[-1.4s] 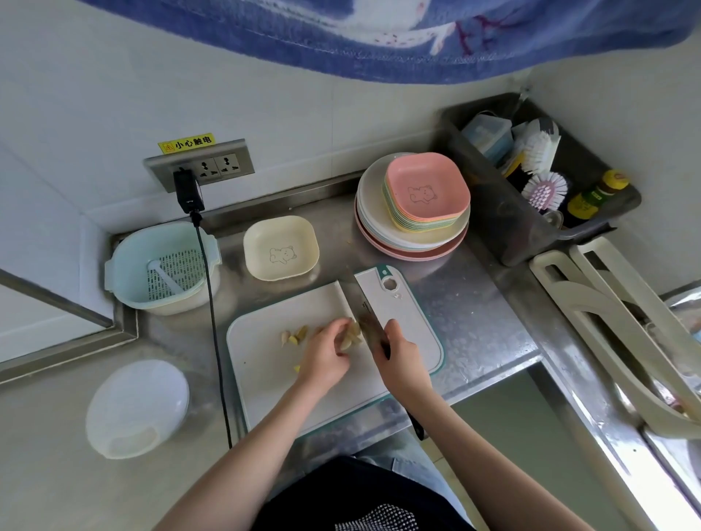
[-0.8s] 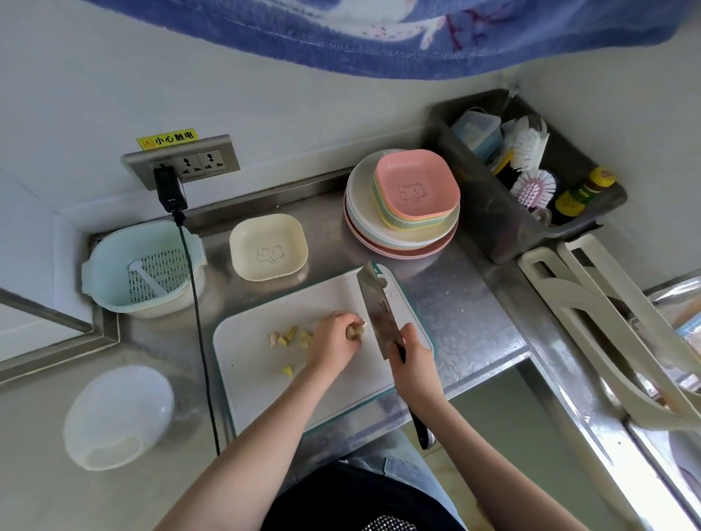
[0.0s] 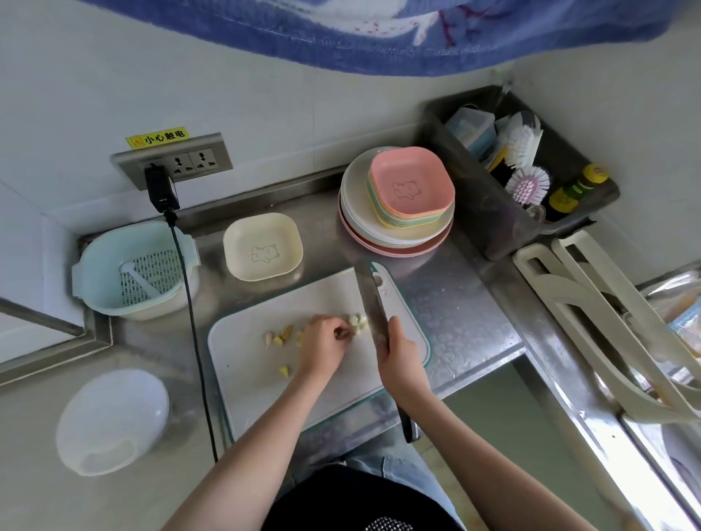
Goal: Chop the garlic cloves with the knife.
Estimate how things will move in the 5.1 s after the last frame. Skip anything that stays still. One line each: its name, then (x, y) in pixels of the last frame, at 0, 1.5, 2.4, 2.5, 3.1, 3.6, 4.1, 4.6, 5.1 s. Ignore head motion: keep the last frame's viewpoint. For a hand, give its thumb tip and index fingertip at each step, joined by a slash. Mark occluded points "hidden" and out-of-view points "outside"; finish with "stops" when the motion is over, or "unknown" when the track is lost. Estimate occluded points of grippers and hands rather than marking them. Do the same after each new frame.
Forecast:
kitchen knife with black handle: (381, 335) (377, 332) (395, 325) (388, 328) (374, 342) (359, 347) stops
garlic clove pieces: (354, 325) (339, 337) (344, 329) (343, 330) (343, 332) (335, 336) (340, 340) (334, 344) (332, 343)
left hand: (347, 333)/(348, 329) (341, 344)/(336, 335) (333, 358)/(330, 337) (327, 372)/(324, 351) (341, 341)/(338, 337) (333, 352)/(328, 321) (342, 345)/(337, 333) (342, 354)/(333, 335) (330, 356)/(331, 336)
right hand: (385, 337)/(385, 338) (378, 331)/(381, 334) (397, 327)/(400, 334) (391, 330)/(394, 338) (378, 344)/(382, 353) (364, 349)/(368, 357) stops

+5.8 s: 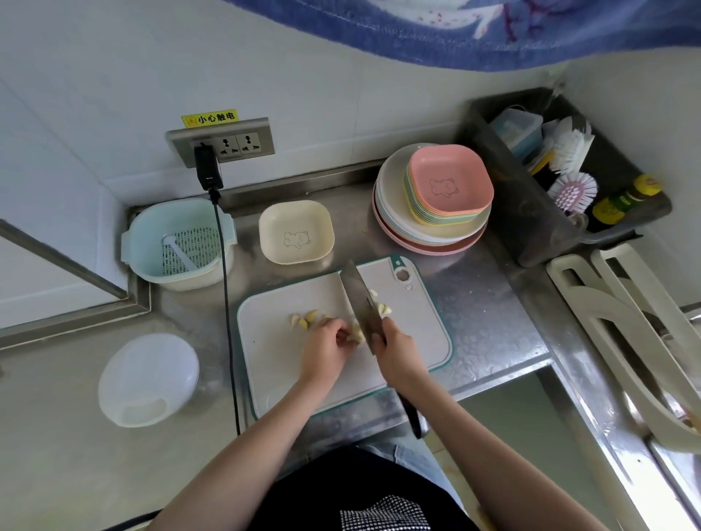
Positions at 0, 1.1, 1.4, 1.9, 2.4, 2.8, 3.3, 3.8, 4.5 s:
kitchen knife with black handle: (376, 335) (384, 331) (374, 338) (378, 335) (390, 328) (407, 325) (399, 335) (431, 332) (432, 315)
left hand: (357, 341)/(352, 334) (351, 343)/(343, 335) (353, 340)/(345, 335) (353, 338)/(346, 334) (332, 349)/(349, 331) (352, 315)/(361, 294) (382, 321)/(381, 313) (334, 296)/(335, 282) (320, 358)/(291, 318)
right hand: (377, 333)/(379, 334) (385, 329)/(388, 331) (380, 337)/(385, 342) (379, 336)/(382, 341) (391, 326)/(396, 338) (415, 332)/(416, 317) (409, 362)/(412, 333) (435, 334)/(443, 329) (426, 307)/(420, 291)

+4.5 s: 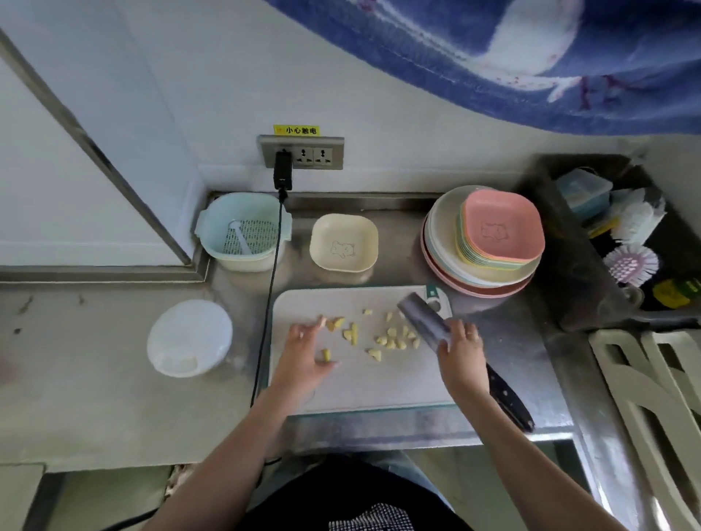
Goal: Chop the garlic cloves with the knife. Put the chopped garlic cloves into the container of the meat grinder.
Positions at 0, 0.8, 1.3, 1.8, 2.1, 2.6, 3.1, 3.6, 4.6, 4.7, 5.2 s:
garlic clove pieces: (378, 336) (364, 339) stops
clear grinder container with blades: (192, 345) (192, 345) (192, 345) (192, 345) (192, 345) (201, 360) (174, 346) (243, 313) (299, 296) (306, 296) (356, 297)
round white grinder lid: (189, 337) (189, 337) (189, 337) (189, 337) (189, 337) (189, 338) (196, 329) (252, 297) (401, 271) stops
left hand: (337, 364)/(320, 319) (326, 342)/(339, 322) (320, 362)/(327, 341) (294, 362)/(297, 341) (253, 362)/(240, 336) (135, 391)/(130, 377) (140, 327)/(193, 320) (215, 285)/(258, 279) (265, 285)/(308, 288) (262, 284)/(304, 287) (326, 266)/(359, 281)
right hand: (450, 343)/(448, 325) (398, 335)/(383, 320) (384, 343)/(371, 327) (381, 331)/(372, 319) (368, 316)/(359, 300) (170, 393)/(144, 313) (150, 334)/(171, 294) (231, 318)/(222, 248) (418, 278)/(416, 283) (418, 283)/(419, 289) (353, 284)/(363, 256)

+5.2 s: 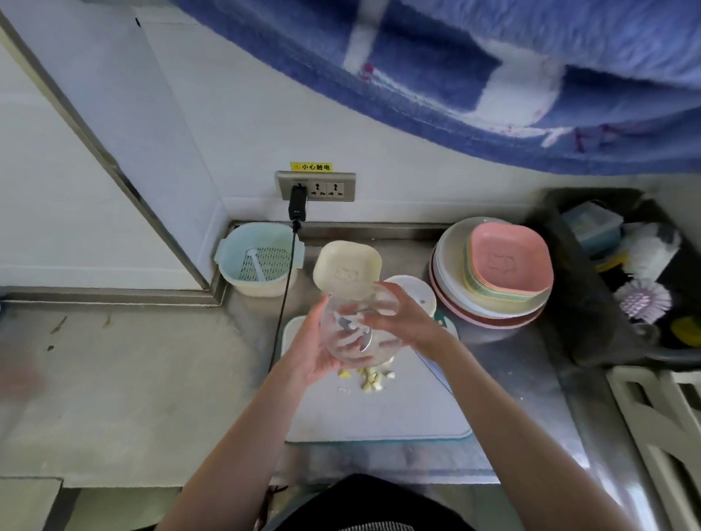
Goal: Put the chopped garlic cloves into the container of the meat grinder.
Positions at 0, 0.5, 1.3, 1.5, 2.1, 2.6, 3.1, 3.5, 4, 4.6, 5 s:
kitchen knife with black handle: (444, 380) (444, 380) (444, 380) (444, 380) (444, 380) (444, 380) (467, 387) (459, 386) (430, 389) stops
clear grinder container with blades: (361, 325) (553, 387) outside outside outside (421, 403) (308, 370) (302, 357) (303, 352) (308, 353) (302, 356)
left hand: (333, 295)/(364, 310) (564, 401)/(549, 353) outside outside outside (419, 384)/(397, 392) (292, 347)/(286, 369) (289, 354)/(268, 366) (322, 364)/(320, 352) (306, 367)/(300, 350) (304, 366)/(298, 348)
right hand: (357, 313)/(368, 285) (545, 385)/(573, 358) outside outside outside (427, 399)/(435, 381) (473, 407)/(492, 389) (490, 439)/(486, 394) (438, 397)/(440, 379) (360, 343)/(356, 332) (366, 280)/(366, 272)

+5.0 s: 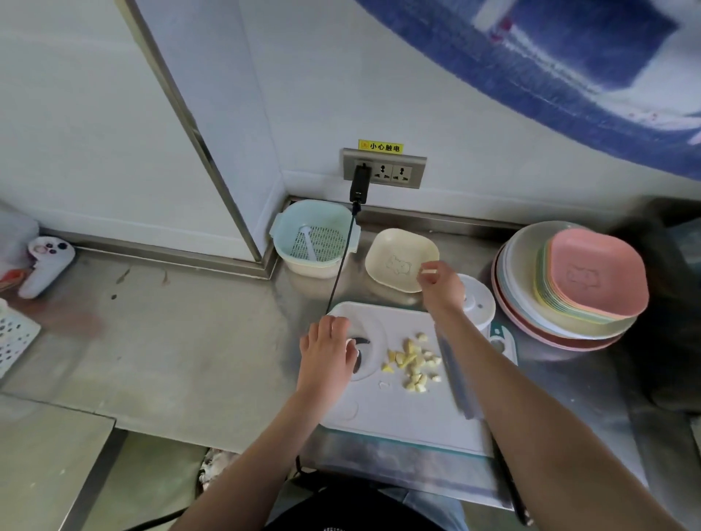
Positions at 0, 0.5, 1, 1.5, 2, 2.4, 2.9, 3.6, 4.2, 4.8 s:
pink square dish with bear print: (597, 274) (597, 274) (597, 274) (597, 274) (597, 274) (597, 272) (598, 272) (443, 257) (254, 329) (251, 333)
small brownish garlic scrap: (422, 275) (393, 245) (393, 245) hidden hidden hidden hidden hidden (278, 355) (273, 356)
left hand: (348, 353)/(344, 335) (402, 411)/(411, 402) (388, 406)/(400, 386) (347, 349)/(347, 340) (341, 326)/(339, 312) (361, 327)/(359, 318) (357, 319)/(359, 314) (376, 259)/(382, 270) (217, 327)/(222, 343) (243, 331)/(218, 319)
right hand: (423, 274)/(423, 266) (468, 344)/(463, 332) (441, 311)/(436, 293) (398, 265)/(391, 237) (407, 280)/(406, 269) (569, 271)/(567, 261) (557, 276)/(551, 298) (468, 312)/(453, 293) (396, 339)/(394, 306) (469, 371)/(476, 347)

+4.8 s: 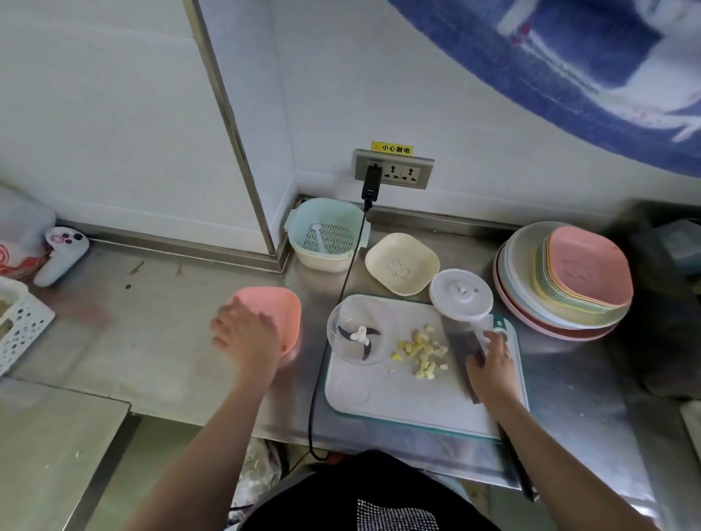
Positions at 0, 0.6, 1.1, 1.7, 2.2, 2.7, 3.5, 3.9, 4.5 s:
kitchen knife with black handle: (482, 385) (477, 386) (478, 379) (468, 377) (443, 381) (448, 357) (399, 359) (423, 354) (468, 346)
garlic clove pieces: (422, 351) (422, 351) (422, 351) (422, 351) (420, 358) (426, 321) (368, 335) (351, 338) (351, 338)
left hand: (260, 318)/(235, 306) (356, 328)/(363, 323) (359, 333)/(354, 325) (425, 399)/(434, 371) (415, 370)/(418, 333) (425, 338)/(435, 306) (357, 347)/(361, 337) (361, 340)/(370, 327) (380, 407)/(387, 386)
right hand: (475, 358)/(481, 336) (459, 372)/(482, 362) (467, 363)/(478, 364) (467, 357)/(473, 365) (440, 365)/(443, 367) (451, 331)/(451, 336) (399, 327)/(404, 334) (427, 322)/(430, 327) (458, 350)/(447, 326)

